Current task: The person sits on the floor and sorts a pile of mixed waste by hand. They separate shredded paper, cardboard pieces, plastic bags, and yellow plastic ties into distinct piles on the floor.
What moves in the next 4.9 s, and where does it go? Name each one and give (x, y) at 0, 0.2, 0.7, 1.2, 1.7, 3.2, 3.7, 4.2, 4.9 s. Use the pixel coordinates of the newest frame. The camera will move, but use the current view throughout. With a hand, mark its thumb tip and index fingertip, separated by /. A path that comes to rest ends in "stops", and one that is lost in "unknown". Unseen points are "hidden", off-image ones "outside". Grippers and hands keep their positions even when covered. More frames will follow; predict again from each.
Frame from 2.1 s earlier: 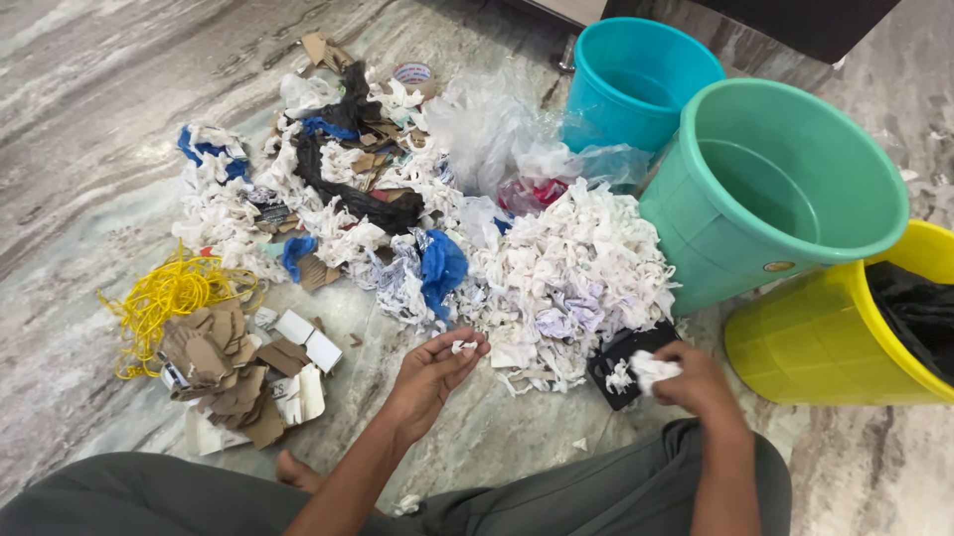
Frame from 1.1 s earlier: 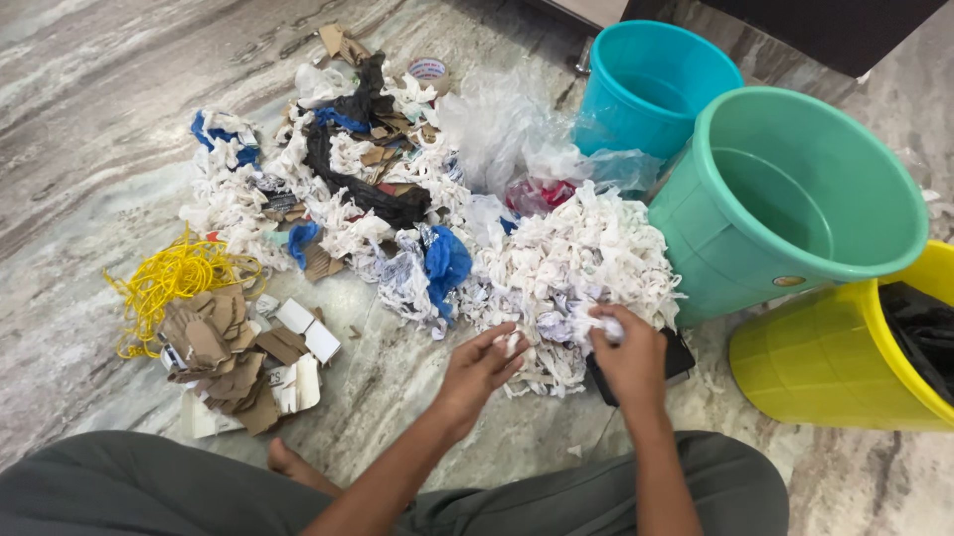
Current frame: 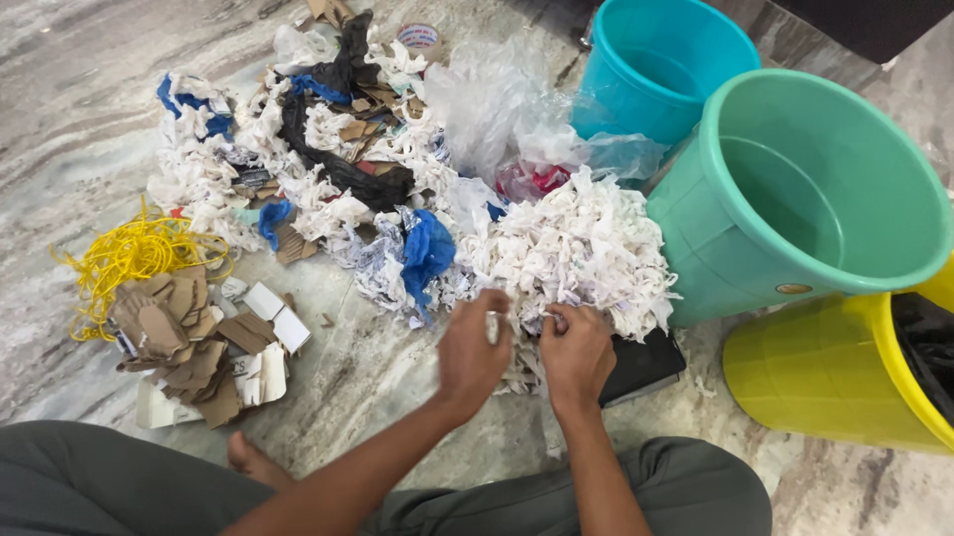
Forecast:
clump of ink-marked shredded paper: (382, 264) (382, 264) (382, 264) (370, 255) (362, 251) (438, 301) (627, 232) (630, 235) (634, 239)
left hand: (503, 319)/(505, 302) (422, 312)/(412, 290) (387, 298)/(353, 242) (360, 298)/(362, 250) (360, 277)/(351, 263) (439, 326)/(448, 292) (467, 329)/(481, 286) (366, 296)/(359, 277) (386, 325)/(364, 281)
right hand: (551, 318)/(551, 310) (551, 319)/(556, 303) (509, 317)/(512, 296) (495, 318)/(496, 300) (496, 322)/(494, 305) (447, 344)/(424, 295) (620, 249)/(631, 216) (584, 267)/(593, 238) (557, 287)/(570, 261)

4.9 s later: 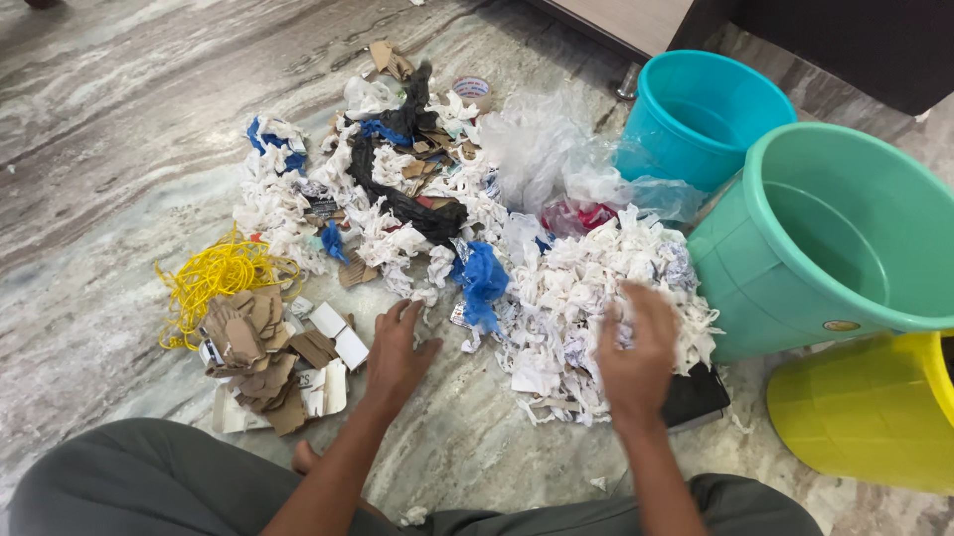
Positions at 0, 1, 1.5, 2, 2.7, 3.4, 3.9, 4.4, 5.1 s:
crumpled blue plastic bag: (481, 281) (476, 280) (492, 332) (467, 336) (617, 137) hidden hidden (601, 157) (605, 152)
left hand: (438, 343)/(420, 301) (441, 335)/(431, 298) (484, 343)/(491, 304) (458, 343)/(465, 292) (467, 319)/(455, 273) (468, 319)/(457, 274) (464, 315)/(454, 272) (453, 316)/(445, 276) (425, 332)/(427, 301)
right hand: (610, 309)/(622, 285) (487, 294)/(480, 269) (494, 347)/(496, 317) (468, 352)/(461, 313) (618, 149)/(617, 118) (567, 205)/(583, 209) (560, 214)/(574, 190) (598, 187)/(601, 158) (472, 327)/(469, 300)

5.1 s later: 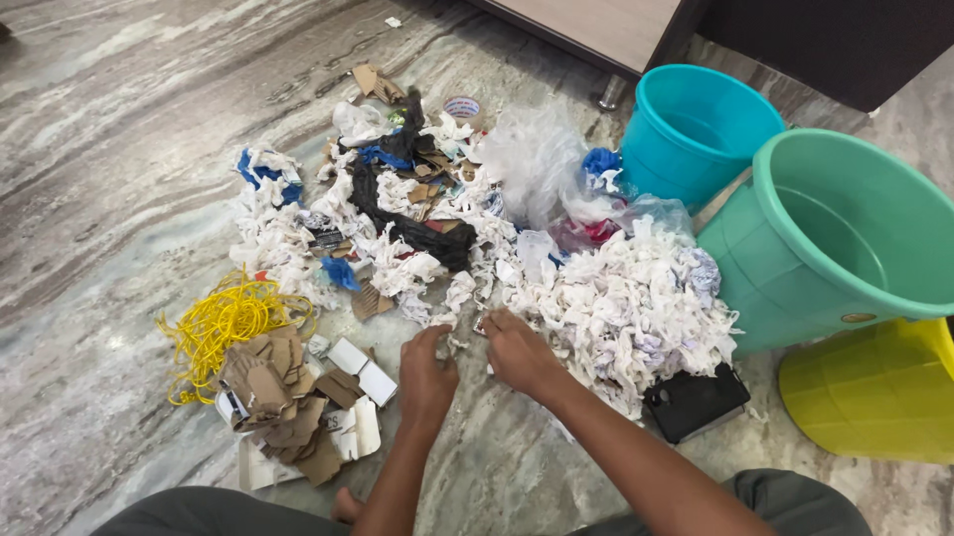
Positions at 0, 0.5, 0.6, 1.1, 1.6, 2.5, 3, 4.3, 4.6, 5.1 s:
small yellow and silver wrapper: (483, 323) (455, 345) (457, 346) (540, 365) (544, 367) (626, 267) (671, 210) stops
bunch of white paper shreds: (447, 302) (447, 302) (447, 302) (447, 302) (447, 302) (447, 302) (455, 303) (488, 351) (491, 359) (469, 351)
left hand: (449, 357)/(448, 325) (447, 359)/(451, 330) (456, 357)/(457, 326) (525, 373)/(528, 351) (518, 364)/(527, 386) (493, 360)/(438, 305) (512, 372)/(488, 324) (499, 377)/(493, 344) (499, 378)/(500, 360) (486, 355)/(473, 340)
right hand: (491, 346)/(485, 320) (472, 344)/(468, 336) (472, 346)/(467, 336) (538, 387)/(540, 352) (562, 363)/(556, 353) (622, 345)/(623, 324) (628, 338)/(627, 323) (618, 342)/(617, 329) (617, 344)/(615, 331) (512, 408)/(506, 369)

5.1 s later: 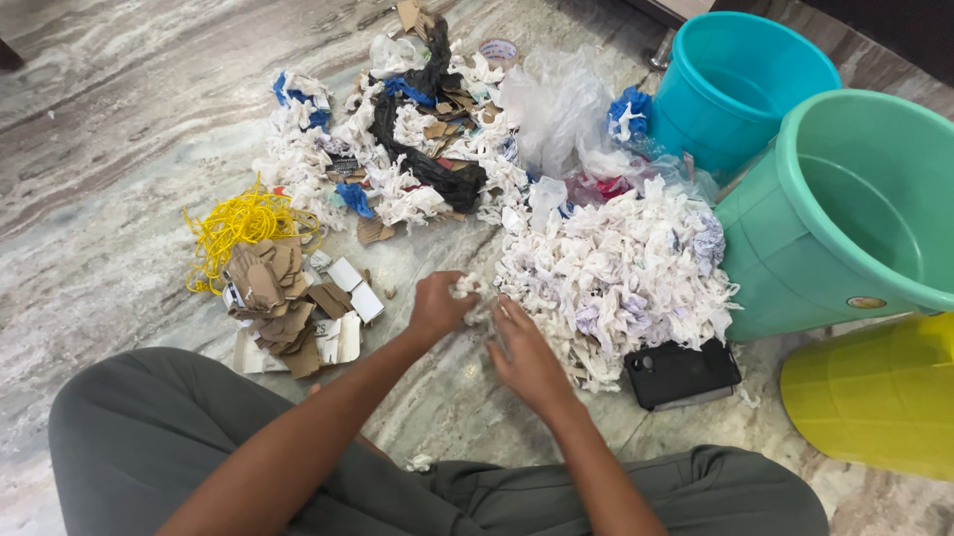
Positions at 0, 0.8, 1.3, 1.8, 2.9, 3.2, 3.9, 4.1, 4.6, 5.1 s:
bunch of white paper shreds: (473, 295) (470, 302) (465, 298) (477, 312) (477, 313) (588, 238) hidden hidden hidden hidden
left hand: (478, 295)/(470, 279) (476, 301)/(477, 297) (462, 287)/(486, 293) (468, 286)/(488, 287) (474, 303)/(475, 268) (457, 268)/(462, 246) (435, 265)/(457, 261) (433, 264)/(451, 259) (378, 222)/(380, 215) (406, 219)/(376, 185)
right hand: (491, 345)/(493, 308) (499, 320)/(502, 305) (467, 323)/(469, 279) (495, 325)/(502, 272) (493, 327)/(481, 295) (610, 261)/(588, 225) (618, 266)/(660, 221) (628, 247)/(670, 197) (560, 256)/(574, 197) (496, 300)/(501, 260)

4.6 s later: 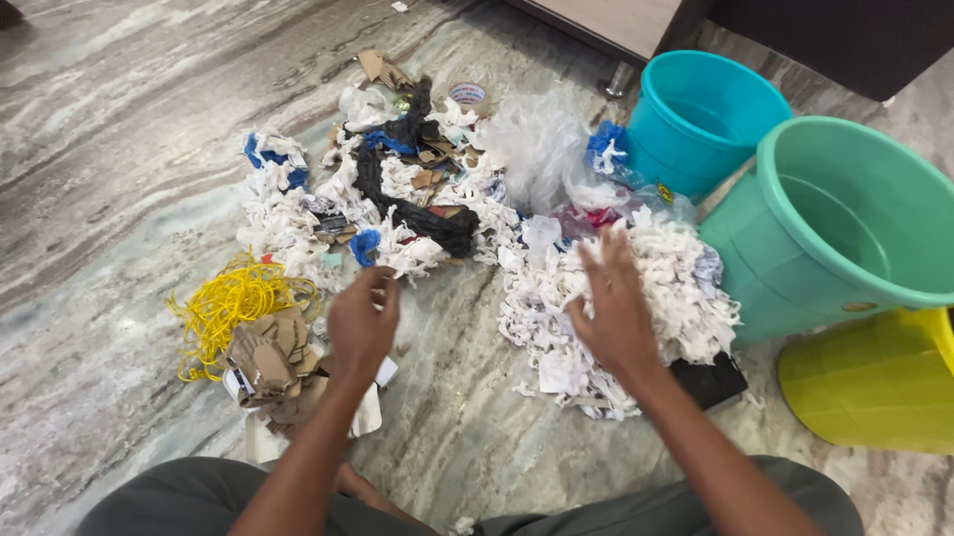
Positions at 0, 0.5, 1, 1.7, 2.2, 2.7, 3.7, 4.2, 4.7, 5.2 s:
crumpled white paper clump: (400, 250) (400, 250) (401, 247) (387, 259) (379, 260) (499, 320) (531, 332) (514, 354) (534, 326) (491, 315)
small blue plastic scrap: (364, 246) (364, 246) (364, 246) (351, 237) hidden hidden (526, 344) stops
left hand: (392, 284)/(391, 275) (413, 274)/(377, 243) (406, 266)/(405, 247) (383, 277)/(371, 241) (376, 273)/(374, 251) (488, 331)/(496, 321) (490, 343)/(500, 312) (498, 333)/(503, 308) (505, 328)/(516, 322) (495, 326)/(497, 305)
right hand: (577, 296)/(584, 239) (516, 345)/(516, 304) (514, 337)/(508, 305) (514, 338)/(510, 307) (523, 344)/(517, 315) (493, 354)/(506, 291) (536, 345)/(537, 324) (525, 361)/(518, 344) (550, 340)/(547, 318) (500, 374)/(507, 310)

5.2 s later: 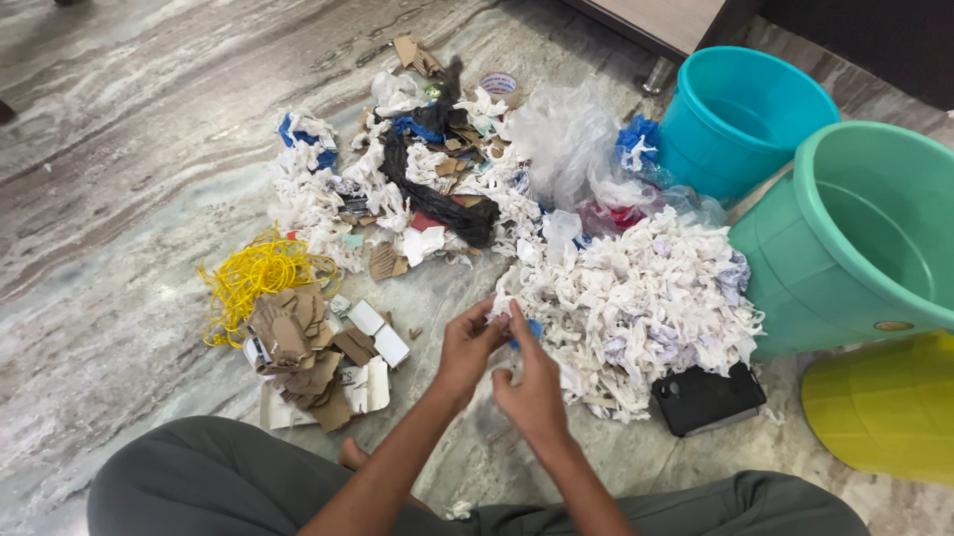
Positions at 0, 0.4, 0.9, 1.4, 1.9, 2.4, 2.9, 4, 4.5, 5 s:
crumpled white paper clump: (501, 308) (521, 346) (518, 327) (703, 274) hidden hidden hidden hidden hidden hidden
small blue plastic scrap: (529, 331) (529, 331) (529, 331) (529, 331) (524, 334) (522, 301) (520, 335) (558, 377) (570, 352) (550, 331)
left hand: (505, 319)/(508, 298) (514, 345)/(524, 334) (515, 353)/(520, 303) (474, 333)/(481, 307) (522, 349)/(497, 306) (506, 320)/(497, 305) (499, 320)/(493, 319) (519, 352)/(519, 325) (543, 354)/(540, 331) (529, 351)/(541, 342)
right hand: (506, 367)/(517, 303) (514, 357)/(512, 301) (525, 348)/(516, 324) (681, 292)/(675, 268) (642, 287)/(677, 257) (637, 296)/(672, 264) (663, 298)/(689, 268) (528, 371)/(517, 338) (547, 358)/(544, 338) (537, 368)/(532, 352)

